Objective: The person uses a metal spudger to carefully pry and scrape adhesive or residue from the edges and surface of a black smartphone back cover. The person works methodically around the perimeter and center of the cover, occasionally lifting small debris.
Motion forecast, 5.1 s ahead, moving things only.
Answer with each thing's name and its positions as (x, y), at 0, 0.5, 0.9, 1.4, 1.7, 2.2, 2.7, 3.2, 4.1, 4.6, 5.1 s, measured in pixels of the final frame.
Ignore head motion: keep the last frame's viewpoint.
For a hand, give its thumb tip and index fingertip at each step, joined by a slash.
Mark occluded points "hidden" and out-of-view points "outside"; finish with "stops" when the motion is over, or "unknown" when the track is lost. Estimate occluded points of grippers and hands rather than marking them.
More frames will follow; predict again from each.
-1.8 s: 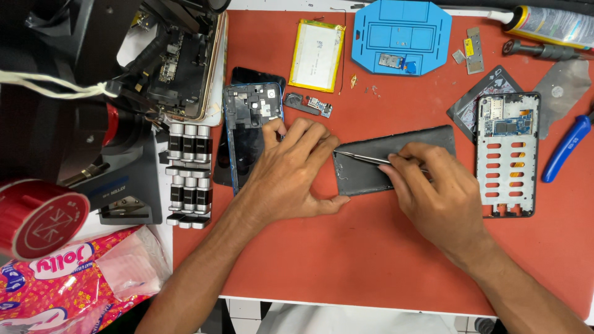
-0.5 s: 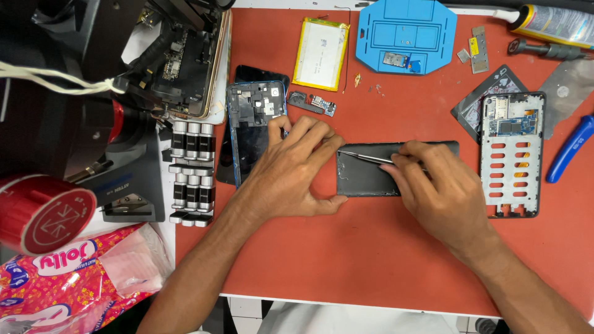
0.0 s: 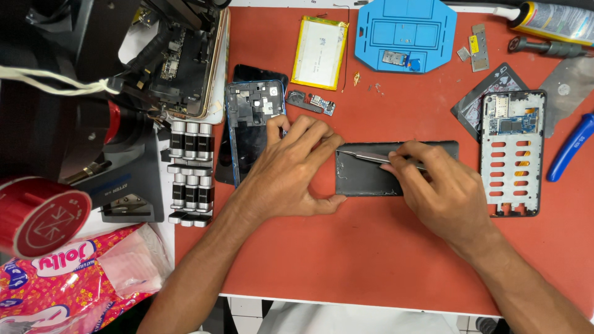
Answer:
right hand: (390, 160)/(398, 159) (395, 155)/(398, 152) (397, 152)/(400, 155) (383, 159)/(395, 148) (391, 154)/(394, 156) (401, 149)/(416, 172) (393, 150)/(403, 164) (396, 157)/(404, 171) (405, 156)/(396, 157) (395, 153)/(410, 174) (396, 155)/(393, 159)

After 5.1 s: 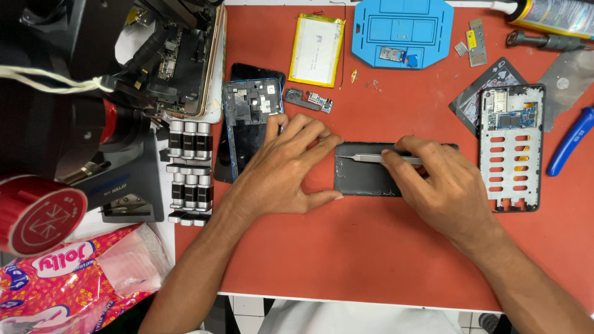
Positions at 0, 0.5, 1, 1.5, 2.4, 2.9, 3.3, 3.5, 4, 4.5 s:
black smartphone back cover: (388, 172) (383, 175) (390, 171) (390, 172) (382, 173) (392, 168) (396, 161) (396, 161) (398, 163) (401, 162)
metal tweezers (spudger tool): (397, 160) (397, 158) (396, 153) (395, 153) (396, 157) (403, 161) (412, 182) (413, 183) (416, 186) (417, 187)
left hand: (344, 197)/(339, 143) (344, 198)/(340, 142) (342, 197)/(339, 143) (342, 196)/(340, 142) (341, 196)/(341, 142) (348, 170)/(347, 160) (349, 189)/(336, 200) (345, 188)/(331, 204) (348, 192)/(335, 204) (348, 194)/(337, 204)
right hand: (394, 152)/(391, 156) (378, 159)/(389, 142) (389, 153)/(388, 141) (390, 149)/(387, 144) (385, 154)/(386, 141) (402, 160)/(377, 158) (374, 182)/(362, 174) (368, 187)/(367, 179) (363, 188)/(380, 186) (364, 187)/(386, 190)

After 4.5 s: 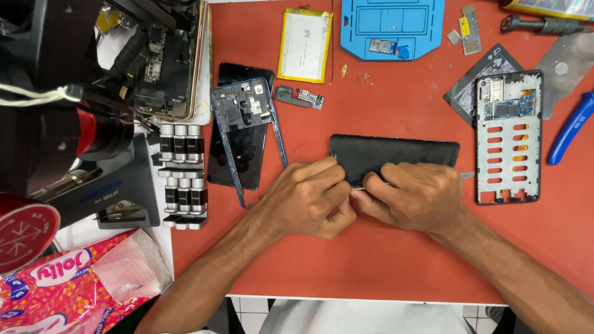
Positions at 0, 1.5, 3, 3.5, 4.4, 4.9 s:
black smartphone back cover: (394, 158) (382, 164) (391, 164) (381, 161) (373, 165) (370, 166)
metal tweezers (spudger tool): (411, 182) (430, 161) (409, 148) (397, 151) (400, 155) (402, 160)
left hand: (341, 192)/(329, 203) (339, 145)/(335, 155) (343, 198)/(338, 133) (343, 200)/(333, 136) stops
right hand: (357, 185)/(381, 186) (386, 157)/(398, 148) (384, 150)/(364, 142) (377, 152)/(352, 150) (379, 153)/(358, 156) (385, 156)/(356, 153)

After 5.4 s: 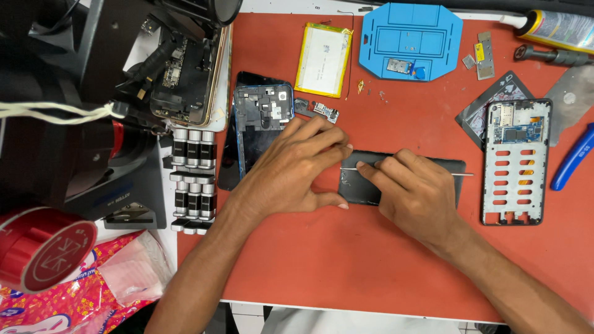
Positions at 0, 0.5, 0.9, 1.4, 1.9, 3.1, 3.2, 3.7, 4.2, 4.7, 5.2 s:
right hand: (387, 167)/(362, 165) (398, 165)/(373, 172) (384, 165)/(368, 169) (382, 162)/(380, 175) (386, 162)/(379, 172) (398, 173)/(378, 180) (396, 172)/(379, 181) (392, 167)/(384, 185) (373, 168)/(378, 182) (380, 161)/(389, 183) (368, 168)/(382, 185)

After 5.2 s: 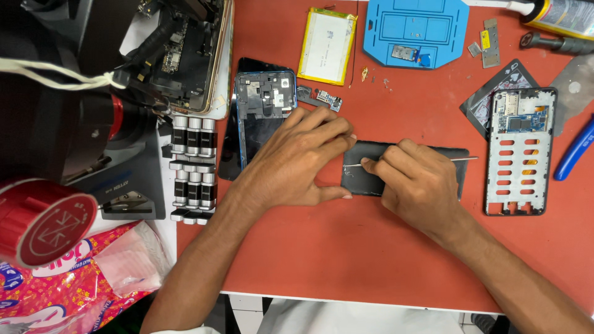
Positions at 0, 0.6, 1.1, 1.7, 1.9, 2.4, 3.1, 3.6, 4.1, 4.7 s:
black smartphone back cover: (381, 179) (387, 177) (396, 200) (395, 198) stops
metal tweezers (spudger tool): (411, 161) (418, 155) (434, 159) (443, 150) (448, 147) (447, 146) (448, 151) (452, 154) (445, 153) (445, 154)
left hand: (351, 196)/(352, 145) (349, 196)/(355, 144) (348, 180)/(362, 144) (370, 169)/(339, 155) (370, 165)/(340, 164) (371, 163)/(343, 162) (370, 163)/(342, 162) (367, 158)/(346, 164) (360, 159)/(353, 159) (359, 158)/(354, 158)
right hand: (370, 157)/(384, 174) (402, 149)/(385, 165) (410, 152)/(402, 155) (434, 141)/(415, 152) (416, 137)/(420, 157) (403, 138)/(415, 160) (423, 137)/(424, 163) (410, 141)/(419, 166) (416, 139)/(412, 158) (414, 151)/(398, 157)

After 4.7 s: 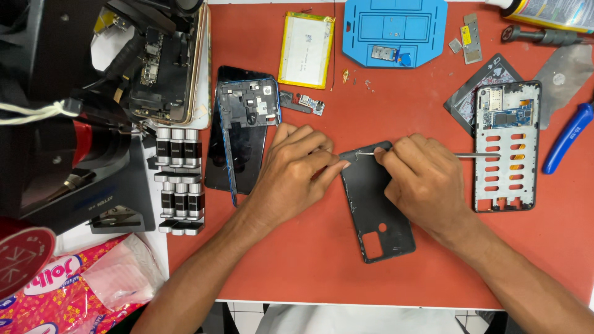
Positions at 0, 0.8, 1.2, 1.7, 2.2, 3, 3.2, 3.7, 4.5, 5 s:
metal tweezers (spudger tool): (429, 155) (430, 157) (427, 159) (424, 158) (430, 156) (418, 160) (418, 160) (421, 157) (418, 163) (418, 162)
right hand: (398, 153)/(383, 159) (404, 148)/(387, 161) (404, 148)/(383, 158) (396, 145)/(382, 155) (395, 146)/(390, 156) (398, 146)/(389, 158) (392, 146)/(391, 155) (390, 142)/(389, 147) (391, 149)/(385, 161) (389, 144)/(380, 149)

